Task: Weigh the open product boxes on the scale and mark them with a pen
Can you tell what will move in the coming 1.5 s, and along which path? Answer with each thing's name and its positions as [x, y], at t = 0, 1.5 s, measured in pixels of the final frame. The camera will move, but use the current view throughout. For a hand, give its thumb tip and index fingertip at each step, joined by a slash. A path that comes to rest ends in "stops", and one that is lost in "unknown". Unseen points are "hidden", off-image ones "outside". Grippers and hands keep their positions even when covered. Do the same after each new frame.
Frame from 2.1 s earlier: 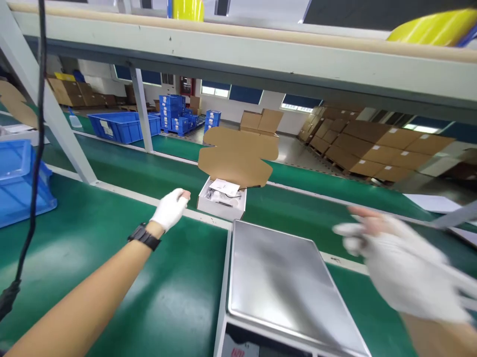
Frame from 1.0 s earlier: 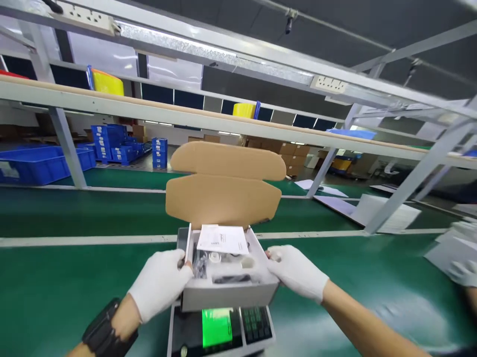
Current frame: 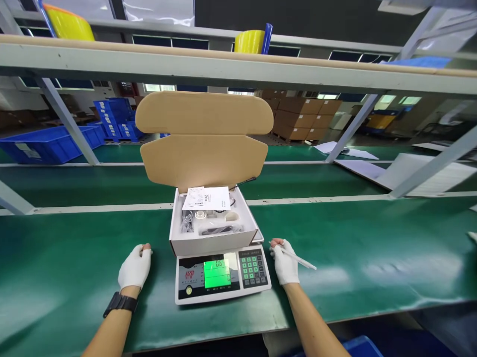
left hand: [149, 244]/[150, 250] [166, 172]/[175, 185]

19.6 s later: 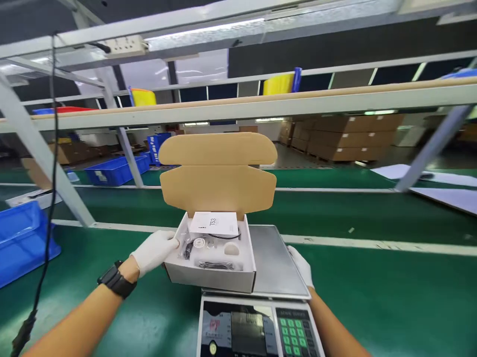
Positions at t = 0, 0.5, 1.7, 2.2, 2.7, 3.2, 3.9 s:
open white product box with brown lid: [203, 224] [242, 257] [242, 257] [242, 257] [238, 252] stops
slim white pen: hidden hidden [247, 256] [230, 220] [224, 230] stops
right hand: [287, 251]/[282, 253] [303, 280]/[301, 276] [230, 246]/[229, 236] [206, 212]/[204, 210] [207, 216]/[213, 222] stops

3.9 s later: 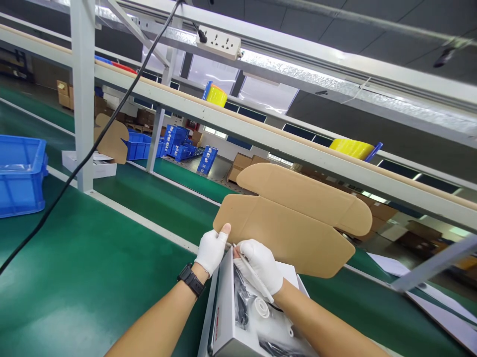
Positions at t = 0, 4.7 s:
open white product box with brown lid: [93, 165] [144, 276]
left hand: [229, 223]/[228, 240] [107, 272]/[109, 279]
right hand: [236, 246]/[241, 258] [305, 339]/[296, 334]

